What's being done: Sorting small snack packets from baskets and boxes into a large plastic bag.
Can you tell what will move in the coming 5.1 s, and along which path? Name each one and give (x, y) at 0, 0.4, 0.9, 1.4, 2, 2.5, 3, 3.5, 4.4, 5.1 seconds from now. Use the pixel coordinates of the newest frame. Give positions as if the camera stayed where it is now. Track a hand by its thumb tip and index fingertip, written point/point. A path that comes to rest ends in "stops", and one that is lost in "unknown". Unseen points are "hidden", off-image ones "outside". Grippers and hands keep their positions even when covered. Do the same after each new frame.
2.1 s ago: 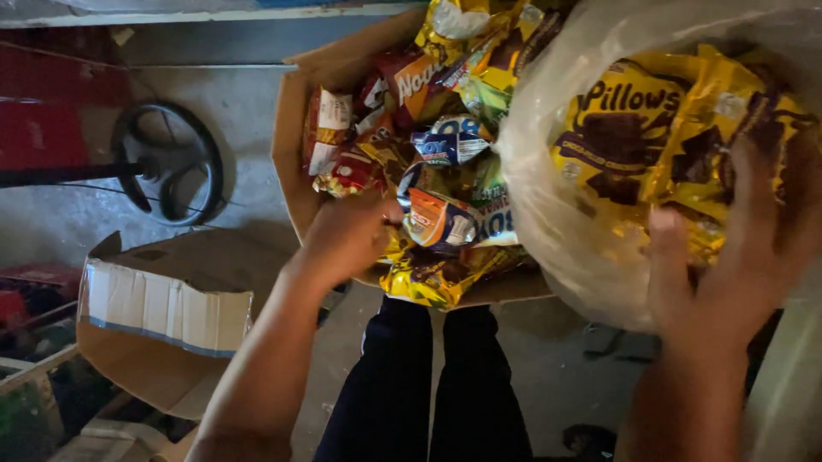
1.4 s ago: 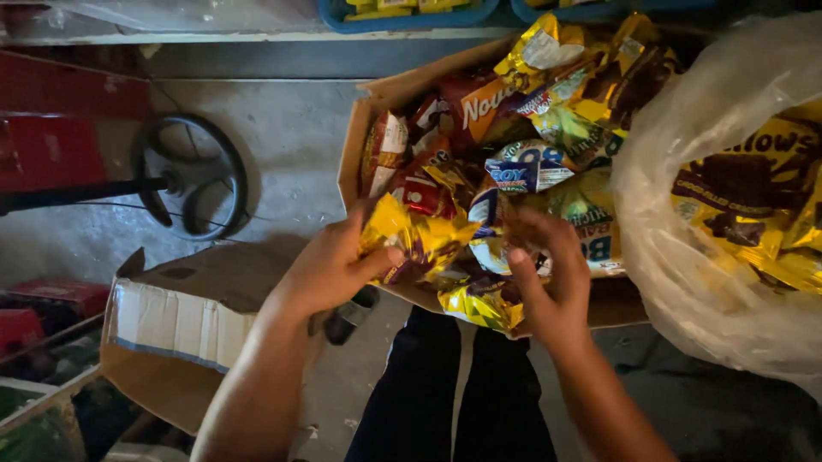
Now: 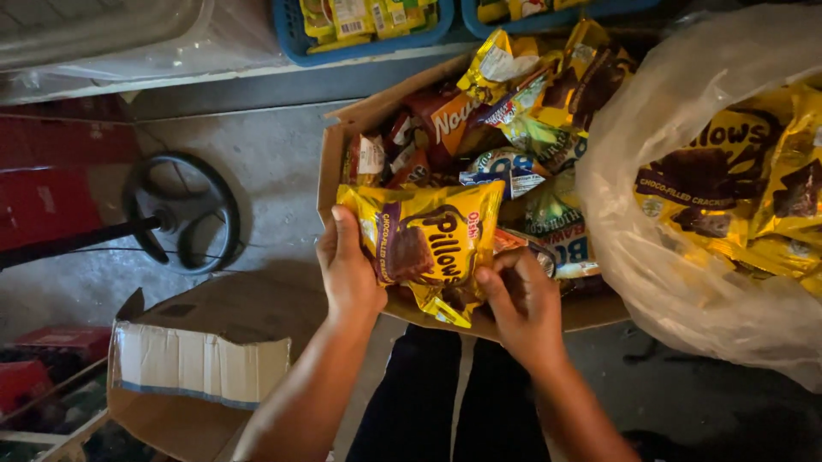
yellow Pillows snack packet: (421, 236) (468, 277) outside (786, 158) (780, 114) outside stops
yellow Pillows snack packet: (447, 305) (447, 305) (447, 305) (447, 305) (447, 305) (447, 305) (456, 254) (442, 257) (444, 344) (559, 341)
left hand: (336, 211)/(365, 204) (392, 223)/(398, 243) (765, 168)/(725, 189) (751, 100)/(701, 60) (773, 122)/(774, 66) (436, 294)/(460, 255) (440, 255)/(408, 225) (387, 228)/(388, 213) (360, 341)/(371, 316) (533, 357)/(510, 321)
right hand: (483, 273)/(493, 276) (520, 334)/(530, 334) outside (754, 219)/outside (733, 144)/(806, 60) (739, 202)/(800, 142) (522, 295)/(524, 263) (467, 269)/(475, 251) (535, 285)/(545, 295) (582, 359)/(564, 301)

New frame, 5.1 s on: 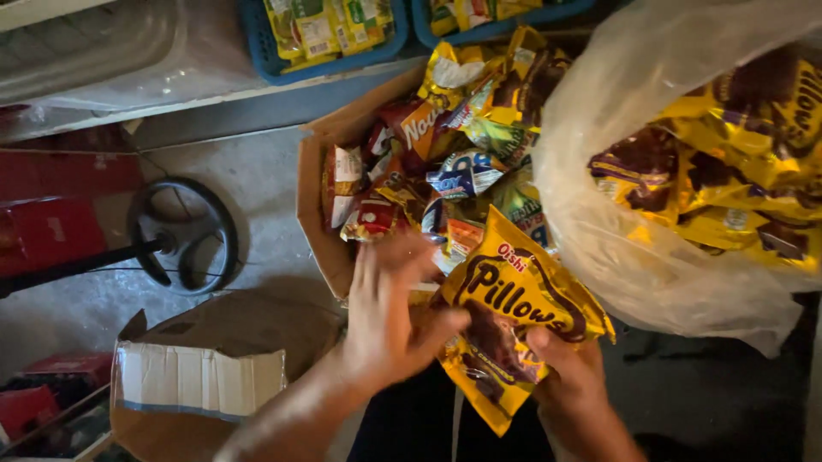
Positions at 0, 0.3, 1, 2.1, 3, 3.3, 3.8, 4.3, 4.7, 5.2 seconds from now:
yellow Pillows snack packet: (516, 314) (689, 271) (773, 203) (693, 200) stops
yellow Pillows snack packet: (453, 73) (453, 73) (453, 73) (452, 68) (455, 195) (440, 218) (437, 233) (610, 298) (757, 200) outside
left hand: (477, 326)/(450, 291) (598, 296)/(581, 198) (690, 194)/(772, 167) (436, 93)/(420, 45) (400, 250)/(403, 246) (366, 195)/(396, 190) (361, 197)/(369, 204) (551, 249)/(556, 257) (759, 68)/(693, 127) outside
right hand: (539, 330)/(528, 280) (715, 297)/(808, 245) (700, 251)/(796, 204) (482, 278)/(493, 265) (471, 190)/(489, 164) (444, 229)/(473, 197) (485, 249)/(525, 200) (752, 268)/(718, 273) outside outside

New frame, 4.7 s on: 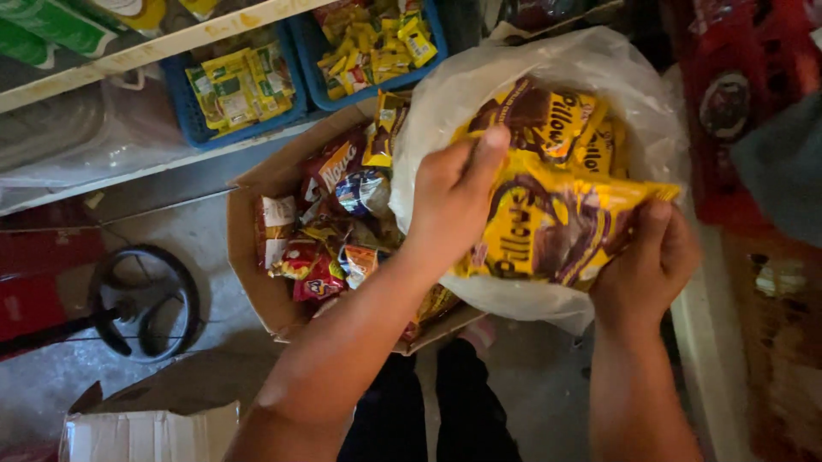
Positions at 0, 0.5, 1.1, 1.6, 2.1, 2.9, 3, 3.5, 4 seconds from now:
yellow Pillows snack packet: (559, 225) (581, 148) (576, 120) (563, 137) stops
yellow Pillows snack packet: (385, 128) (385, 128) (385, 128) (380, 136) (305, 169) (293, 282) (288, 282) (302, 276) (356, 299)
large translucent plastic bag: (542, 173) (542, 173) (548, 162) (523, 179) stops
left hand: (500, 134)/(487, 175) (592, 165)/(597, 91) (567, 196)/(624, 145) (359, 144)/(335, 130) (292, 196)/(286, 171) (235, 274)/(269, 284) (229, 273)/(265, 277) (244, 277)/(263, 288) (268, 274)/(281, 279)
right hand: (668, 207)/(627, 229) (658, 164)/(706, 140) (693, 158)/(714, 150) (563, 266)/(612, 244) (362, 261)/(383, 225) (345, 268)/(350, 258) (341, 268)/(343, 260) (375, 244)/(368, 255) (459, 279)/(448, 276)

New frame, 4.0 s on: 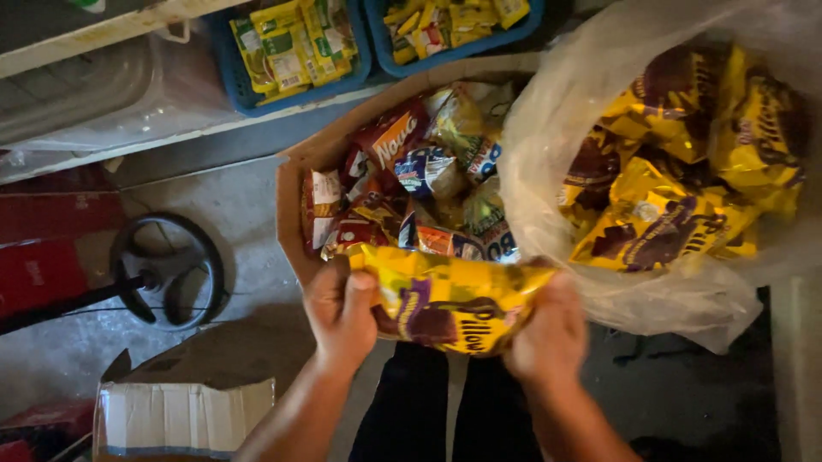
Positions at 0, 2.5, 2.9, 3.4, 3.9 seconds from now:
large translucent plastic bag: (668, 167) outside (609, 401) (554, 326) (563, 312)
left hand: (360, 272)/(369, 276) outside/(718, 454) (551, 361)/(565, 328) (509, 293)/(508, 267) (523, 287)/(516, 253)
right hand: (557, 284)/(540, 279) outside (680, 441)/(677, 439) (610, 360)/(615, 359) (611, 339)/(625, 334)

